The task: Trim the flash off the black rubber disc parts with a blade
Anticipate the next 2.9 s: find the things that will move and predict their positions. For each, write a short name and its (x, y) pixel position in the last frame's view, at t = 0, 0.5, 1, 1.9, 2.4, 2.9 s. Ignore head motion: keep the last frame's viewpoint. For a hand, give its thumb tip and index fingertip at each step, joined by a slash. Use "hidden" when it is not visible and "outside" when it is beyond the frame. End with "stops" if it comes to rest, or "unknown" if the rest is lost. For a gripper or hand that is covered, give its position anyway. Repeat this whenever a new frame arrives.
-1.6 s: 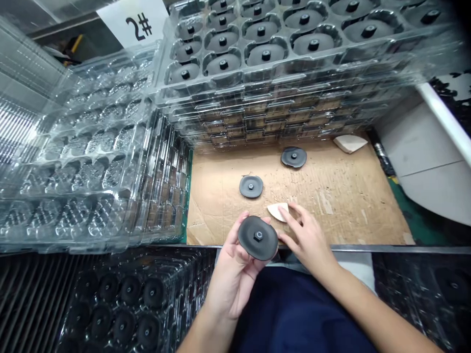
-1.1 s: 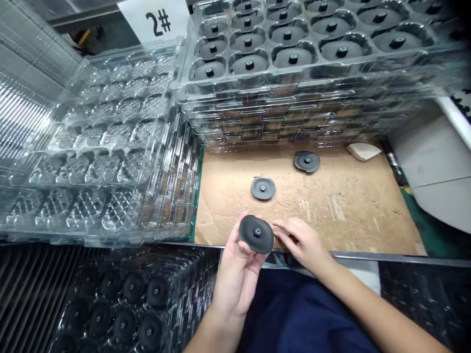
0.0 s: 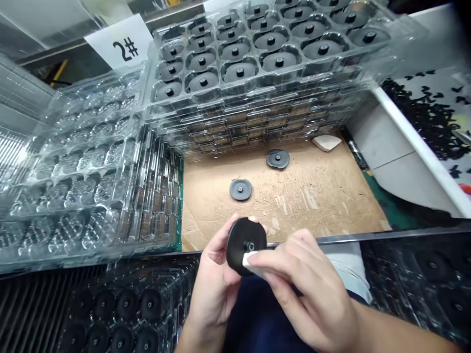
black rubber disc: (247, 245) (261, 244) (251, 257) (224, 243) (244, 244) (250, 249)
white wedge-shaped pad: (254, 263) (281, 254) (260, 257) (227, 262) (234, 241) (241, 220)
left hand: (244, 263)/(238, 216) (250, 255)/(250, 215) (230, 249)/(244, 220) (227, 242)/(226, 217) (240, 248)/(238, 218) (241, 257)/(254, 234)
right hand: (273, 269)/(252, 261) (298, 260)/(271, 251) (251, 234)/(233, 242) (222, 248)/(207, 250) (255, 233)/(237, 234) (253, 224)/(233, 224)

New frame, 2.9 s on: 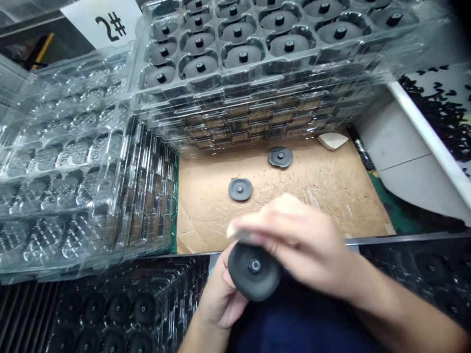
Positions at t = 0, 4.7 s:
white wedge-shaped pad: (247, 236) (249, 251)
right hand: (261, 242)/(237, 240) (263, 272)/(236, 262)

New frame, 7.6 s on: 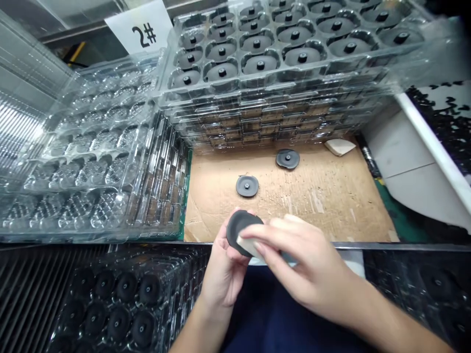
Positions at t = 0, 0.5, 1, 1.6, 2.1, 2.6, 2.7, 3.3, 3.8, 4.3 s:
black rubber disc: (244, 232) (242, 235) (231, 232) (238, 236) (245, 243) (254, 253) (256, 255) (269, 238) (272, 253) (280, 276)
white wedge-shaped pad: (251, 246) (250, 253) (277, 251) (243, 256) (252, 226) (254, 223) (285, 202) (288, 206) stops
left hand: (244, 246)/(239, 214) (244, 256)/(232, 213) (240, 243)/(223, 211) (243, 243)/(241, 215) unknown
right hand: (263, 251)/(243, 247) (270, 253)/(251, 247) (274, 241)/(259, 240) (243, 250)/(224, 246) (277, 243)/(252, 240) (270, 222)/(249, 223) (284, 197)/(271, 196) (296, 219)/(283, 214) (288, 259)/(278, 250) (293, 291)/(291, 281)

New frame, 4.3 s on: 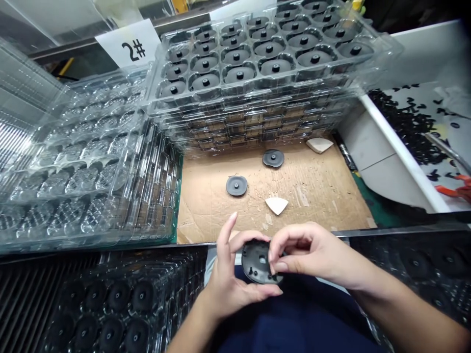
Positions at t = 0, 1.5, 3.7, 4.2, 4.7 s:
black rubber disc: (262, 261) (306, 322) hidden hidden hidden
left hand: (279, 299)/(233, 215) outside/(283, 244) unknown
right hand: (273, 272)/(271, 264) (322, 348)/(307, 326) unknown

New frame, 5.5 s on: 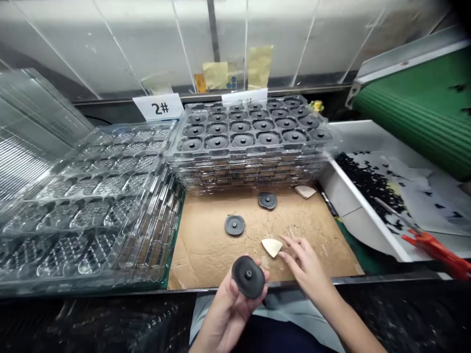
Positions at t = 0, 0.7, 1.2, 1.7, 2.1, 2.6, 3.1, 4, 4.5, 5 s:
white wedge-shaped pad: (272, 246) (250, 252) (254, 238) (257, 225) (273, 247) (263, 250) (250, 253) (271, 241) (279, 236) (244, 233)
black rubber disc: (248, 277) (240, 237) (254, 244) (255, 254) (249, 250) (243, 249) (252, 273) (257, 287) (246, 257) (250, 262)
left hand: (235, 279)/(248, 260) (243, 238)/(243, 227) (253, 245)/(255, 232) (247, 261)/(257, 241) (235, 251)/(249, 237) (243, 261)/(246, 240) (242, 265)/(256, 249) (249, 256)/(259, 248) (236, 264)/(242, 236) (243, 262)/(246, 238)
right hand: (279, 259)/(274, 241) (244, 237)/(232, 240) (266, 233)/(250, 238) (261, 227)/(249, 228) (267, 245)/(260, 242) (250, 250)/(234, 246) (256, 251)/(239, 261) (269, 248)/(248, 255) (281, 238)/(271, 231) (268, 243)/(253, 234)

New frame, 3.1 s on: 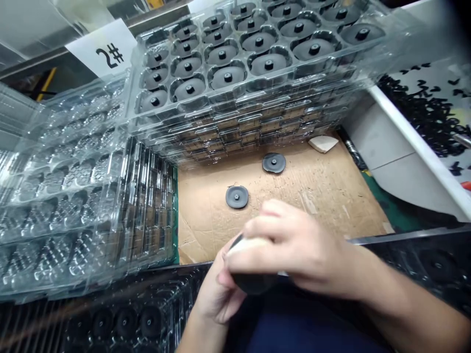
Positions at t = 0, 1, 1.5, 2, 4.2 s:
white wedge-shaped pad: (249, 245) (279, 218) (289, 209) (240, 219) (237, 241)
black rubber disc: (252, 273) (262, 281) (245, 250) (251, 252) hidden
left hand: (236, 271)/(258, 232) (249, 247)/(263, 226) (228, 269)/(239, 218) (239, 261)/(246, 216) unknown
right hand: (254, 253)/(233, 262) (274, 243)/(245, 251) (291, 213)/(277, 206) (273, 235)/(248, 226) (251, 238)/(229, 242)

